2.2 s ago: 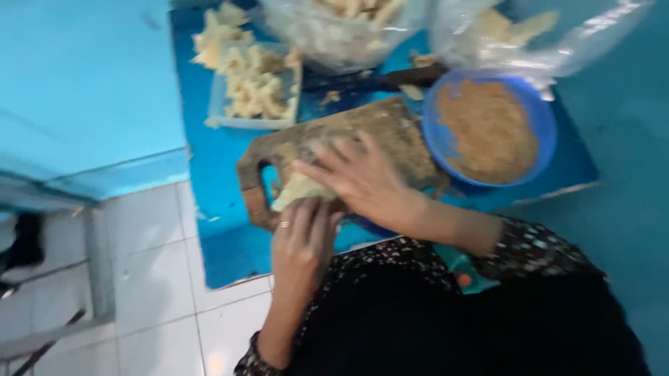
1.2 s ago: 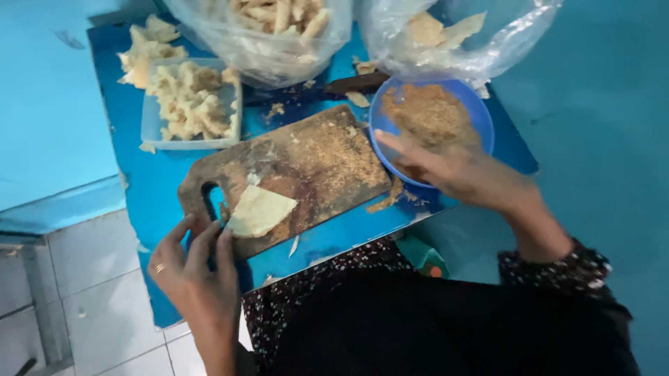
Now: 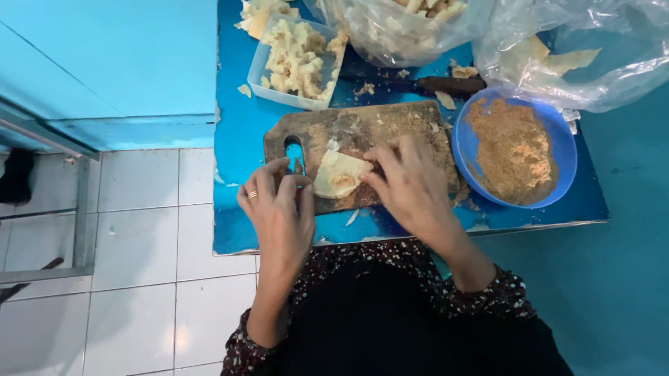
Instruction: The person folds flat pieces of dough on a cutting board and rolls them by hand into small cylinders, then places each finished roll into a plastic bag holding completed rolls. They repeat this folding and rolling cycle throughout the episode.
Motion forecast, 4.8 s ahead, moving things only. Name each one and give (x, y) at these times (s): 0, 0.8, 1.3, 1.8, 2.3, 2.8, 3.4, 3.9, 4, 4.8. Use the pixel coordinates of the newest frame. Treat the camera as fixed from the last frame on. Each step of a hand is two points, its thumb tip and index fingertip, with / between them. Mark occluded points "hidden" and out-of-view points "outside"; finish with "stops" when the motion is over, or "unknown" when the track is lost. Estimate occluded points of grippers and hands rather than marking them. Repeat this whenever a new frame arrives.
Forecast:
thin dough wrapper piece: (340, 174) (342, 171) (337, 173) (332, 170) (332, 171) (331, 165) (324, 158) (324, 161) (330, 175) (348, 201)
left hand: (309, 187)/(305, 181) (339, 184)/(332, 175) (332, 200)/(330, 186) (333, 191)/(327, 190) (330, 194)/(325, 187) (326, 182)/(326, 172) (304, 173)/(295, 133) (303, 170)/(297, 135) (303, 170)/(299, 138) (342, 209)/(346, 191)
right hand: (362, 177)/(369, 155) (360, 173)/(359, 161) (361, 195)/(345, 176) (342, 190)/(348, 178) (345, 192)/(344, 179) (336, 177)/(336, 163) (331, 150)/(331, 129) (330, 166)/(335, 154) (335, 177)/(343, 165) (372, 184)/(363, 151)

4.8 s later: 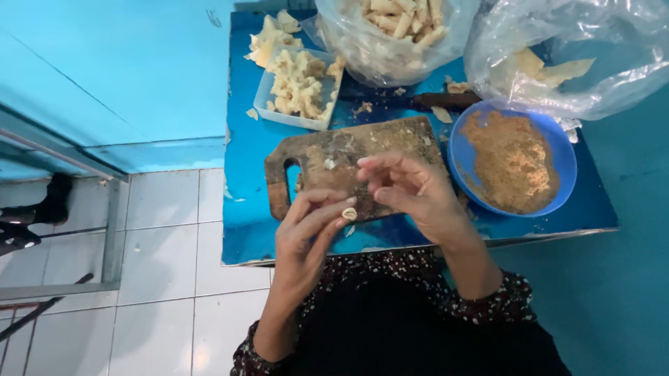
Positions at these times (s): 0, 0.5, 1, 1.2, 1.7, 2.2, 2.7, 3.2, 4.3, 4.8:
stack of dough wrappers: (525, 65) (525, 65) (525, 65) (525, 65) (525, 65) (499, 79) (527, 67) (339, 188) (349, 173) (263, 206)
left hand: (345, 221)/(348, 204) (343, 231)/(328, 206) (343, 223)/(327, 206) (339, 217)/(321, 196) (295, 191)/(274, 165) (266, 186)/(238, 166) (264, 187)/(233, 166) (272, 193)/(250, 172) (333, 193)/(337, 184) (247, 203)/(240, 185)
right hand: (374, 197)/(365, 165) (365, 215)/(355, 190) (353, 215)/(351, 193) (352, 228)/(341, 188) (419, 7)/outside (487, 62)/(507, 64) (522, 71)/(539, 40) (348, 205)/(346, 167) (367, 187)/(363, 162) (408, 173)/(396, 173)

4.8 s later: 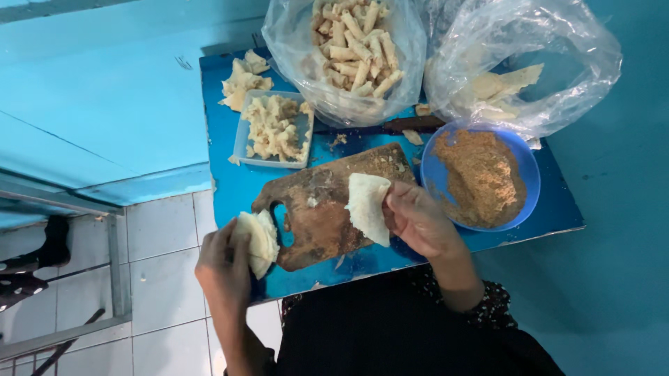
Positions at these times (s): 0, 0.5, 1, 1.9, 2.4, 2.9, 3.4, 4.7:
thin dough wrapper piece: (368, 207) (352, 222) (342, 227) (349, 217) (346, 215) (349, 215) (351, 214) (340, 216)
left hand: (243, 236)/(234, 221) (334, 219)/(322, 190) (324, 237)/(324, 216) (329, 227)/(295, 179) (326, 232)/(325, 201) (336, 253)/(339, 229) (343, 255)/(348, 232) (324, 256)/(330, 233)
right hand: (389, 193)/(378, 193) (366, 204)/(353, 203) (364, 204)/(358, 203) (366, 216)/(364, 191) (359, 210)/(354, 188) (312, 156)/(310, 153) (355, 197)/(337, 192) (340, 241)/(330, 195)

